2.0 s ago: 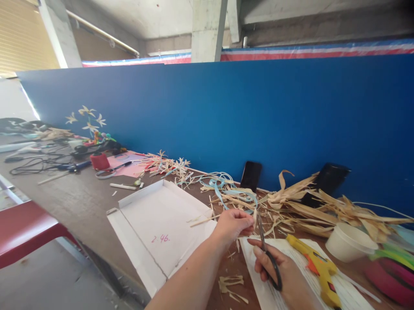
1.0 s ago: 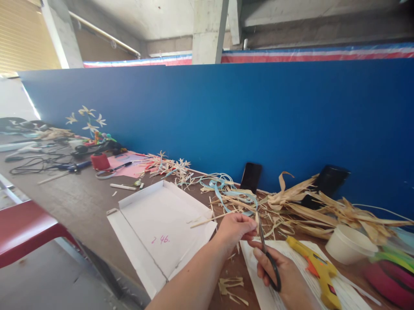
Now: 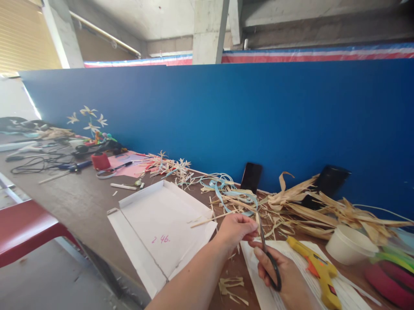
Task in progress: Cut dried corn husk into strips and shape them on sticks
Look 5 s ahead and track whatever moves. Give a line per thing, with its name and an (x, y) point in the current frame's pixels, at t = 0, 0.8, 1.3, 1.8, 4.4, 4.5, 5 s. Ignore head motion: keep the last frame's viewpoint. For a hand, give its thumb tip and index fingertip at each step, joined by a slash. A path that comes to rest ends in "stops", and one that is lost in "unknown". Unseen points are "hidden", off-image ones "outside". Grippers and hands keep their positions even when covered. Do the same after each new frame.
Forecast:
black-handled scissors: (267, 253) (268, 252) (293, 253) (317, 262) hidden (305, 261) (322, 263)
small corn husk strip: (257, 220) (257, 223) (259, 229) hidden (279, 258) (280, 258) (279, 265)
left hand: (261, 224)/(257, 227) (261, 223)/(256, 226) (261, 229)/(257, 229) (268, 250)/(268, 247) (281, 259)/(275, 261) (280, 261)/(275, 262) (280, 264)/(273, 263)
right hand: (255, 246)/(248, 244) (256, 244)/(250, 244) (278, 242)/(273, 238) (298, 246)/(293, 244) unknown

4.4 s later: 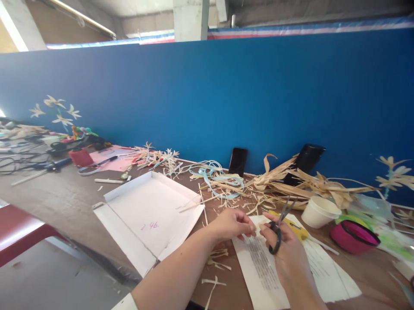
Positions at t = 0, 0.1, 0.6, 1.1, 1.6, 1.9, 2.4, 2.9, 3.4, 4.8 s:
black-handled scissors: hidden (279, 228) (293, 227) (286, 228) (288, 228) (284, 227) (287, 226) (285, 226) (276, 228) (257, 240)
small corn husk strip: (257, 228) (258, 228) (257, 234) (260, 229) (253, 234) (254, 234) (253, 230) (260, 225) (254, 219) (247, 209)
left hand: (258, 229)/(255, 231) (258, 231)/(254, 232) (257, 233)/(253, 234) (260, 232)/(252, 232) (259, 226)/(256, 231) (259, 230)/(255, 233) (256, 225)/(252, 228) (259, 228)/(257, 228) (253, 216)/(249, 217) (250, 211)/(244, 214)

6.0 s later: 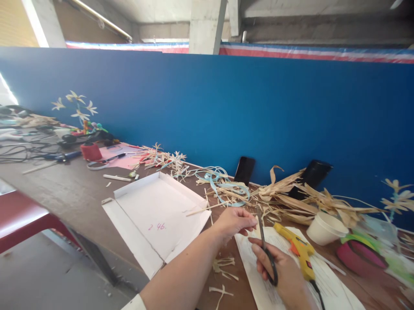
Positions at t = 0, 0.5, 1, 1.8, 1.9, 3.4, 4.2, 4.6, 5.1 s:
black-handled scissors: (265, 250) (280, 242) (275, 248) (265, 256) stops
small corn husk strip: (257, 220) (260, 227) (258, 227) (253, 215) stops
left hand: (260, 220)/(253, 223) (259, 224)/(256, 223) (261, 226)/(257, 226) (256, 215)/(251, 217) (256, 215)/(251, 217) (254, 213)/(250, 217) (256, 217)/(251, 221) stops
right hand: (253, 243)/(248, 241) (263, 235)/(266, 223) unknown

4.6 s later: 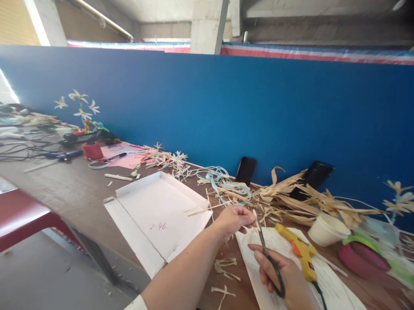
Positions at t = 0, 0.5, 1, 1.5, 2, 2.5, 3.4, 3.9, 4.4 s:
black-handled scissors: (268, 257) (266, 256) (273, 250) (279, 240) (277, 241) (302, 245) (322, 256) (311, 251) (275, 251)
small corn husk strip: (256, 217) (255, 217) (257, 219) (261, 227) (261, 227) (258, 229) (259, 231) (260, 233) (265, 222)
left hand: (259, 218)/(253, 221) (260, 218)/(253, 221) (261, 219)/(255, 223) (262, 226)/(259, 226) (262, 229)/(257, 230) (255, 219)/(251, 222) (255, 228)/(257, 232) (258, 228)/(258, 230) (265, 227)/(263, 229)
right hand: (255, 249)/(247, 249) (253, 248)/(249, 250) (260, 242)/(255, 242) (263, 235)/(265, 224) (261, 235)/(263, 227) (281, 234)/(285, 229) (297, 240)/(301, 236) (295, 240)/(294, 237) (262, 244)/(269, 245)

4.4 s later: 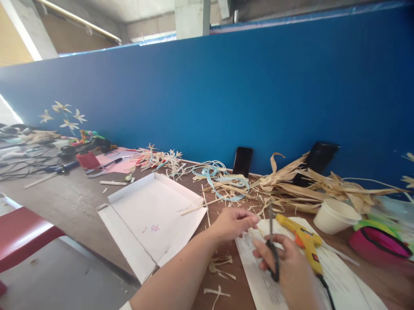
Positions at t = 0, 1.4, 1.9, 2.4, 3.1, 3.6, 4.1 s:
black-handled scissors: (272, 247) (193, 187) (199, 184) (234, 200) (231, 199) stops
small corn husk strip: (261, 215) (260, 214) (261, 210) (271, 207) hidden hidden (268, 206)
left hand: (260, 221)/(260, 223) (198, 175)/(194, 181) (204, 175)/(201, 175) (236, 190)/(237, 194) (263, 233)/(263, 234) (264, 243)/(262, 242) (257, 213)/(257, 215)
right hand: (257, 240)/(266, 239) (268, 196)/(269, 191) (275, 202)/(278, 198) (291, 204)/(293, 201) (310, 209)/(311, 204) (310, 210)/(313, 205) (280, 202)/(278, 202)

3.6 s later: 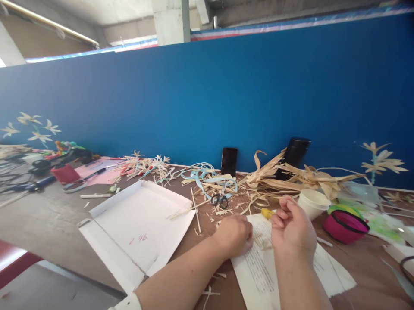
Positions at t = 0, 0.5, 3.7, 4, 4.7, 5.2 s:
small corn husk strip: hidden (251, 202) (246, 204) (224, 188) (204, 174) (207, 172)
thin wooden stick: (188, 210) (188, 210) (188, 210) (188, 210) (208, 185) (224, 165)
left hand: (250, 238)/(249, 236) (241, 209)/(242, 211) (246, 208)/(245, 210) (225, 191)/(227, 193) (201, 180)/(203, 179) (202, 181)/(204, 178)
right hand: (285, 201)/(288, 197) (261, 197)/(261, 197) unknown

